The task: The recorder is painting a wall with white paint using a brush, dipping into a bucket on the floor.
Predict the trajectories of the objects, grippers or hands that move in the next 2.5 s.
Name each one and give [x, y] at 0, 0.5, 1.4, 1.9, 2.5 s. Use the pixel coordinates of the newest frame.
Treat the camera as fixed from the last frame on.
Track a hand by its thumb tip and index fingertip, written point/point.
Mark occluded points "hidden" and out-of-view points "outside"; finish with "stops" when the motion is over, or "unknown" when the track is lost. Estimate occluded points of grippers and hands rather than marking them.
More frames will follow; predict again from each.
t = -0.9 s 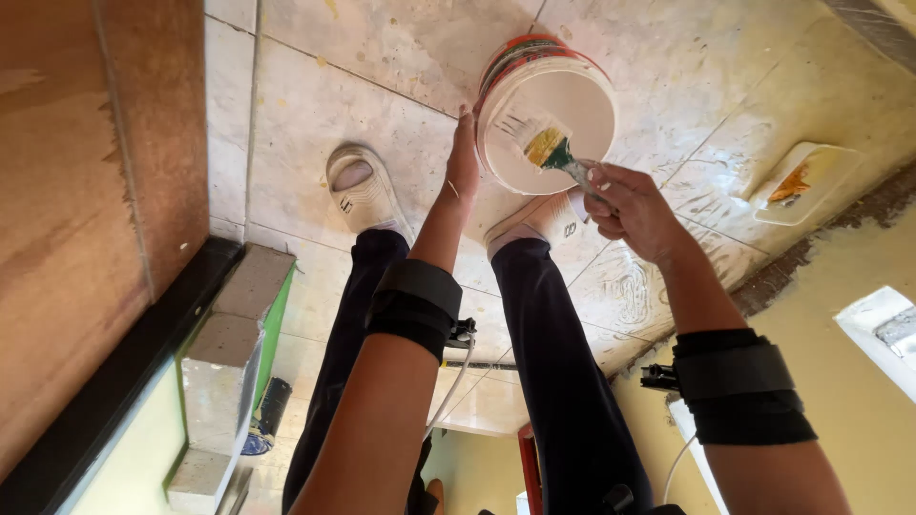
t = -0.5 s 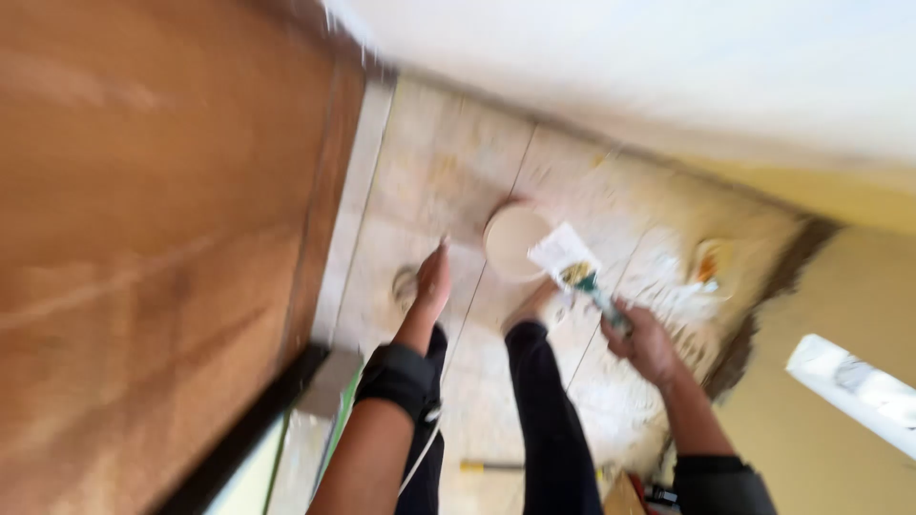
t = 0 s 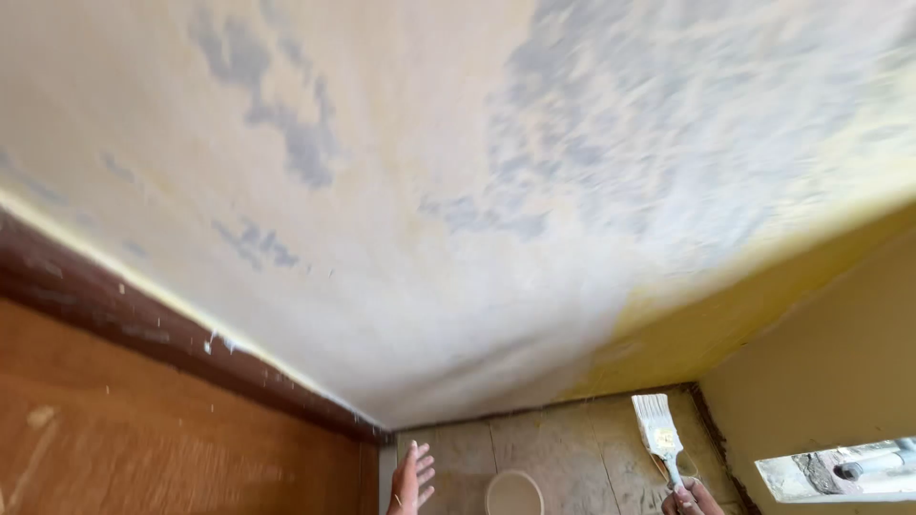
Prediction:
paint brush with green handle: [661, 438] [726, 335] [736, 296] [673, 357] [678, 318]
left hand: [410, 441]/[425, 442] [576, 358]/[570, 353] [663, 340]/[654, 327] [663, 341]/[654, 327] [635, 350]/[626, 338]
right hand: [678, 484]/[668, 481] [744, 370]/[723, 381] [755, 319]/[743, 345] [686, 373]/[674, 385] [689, 339]/[674, 359]

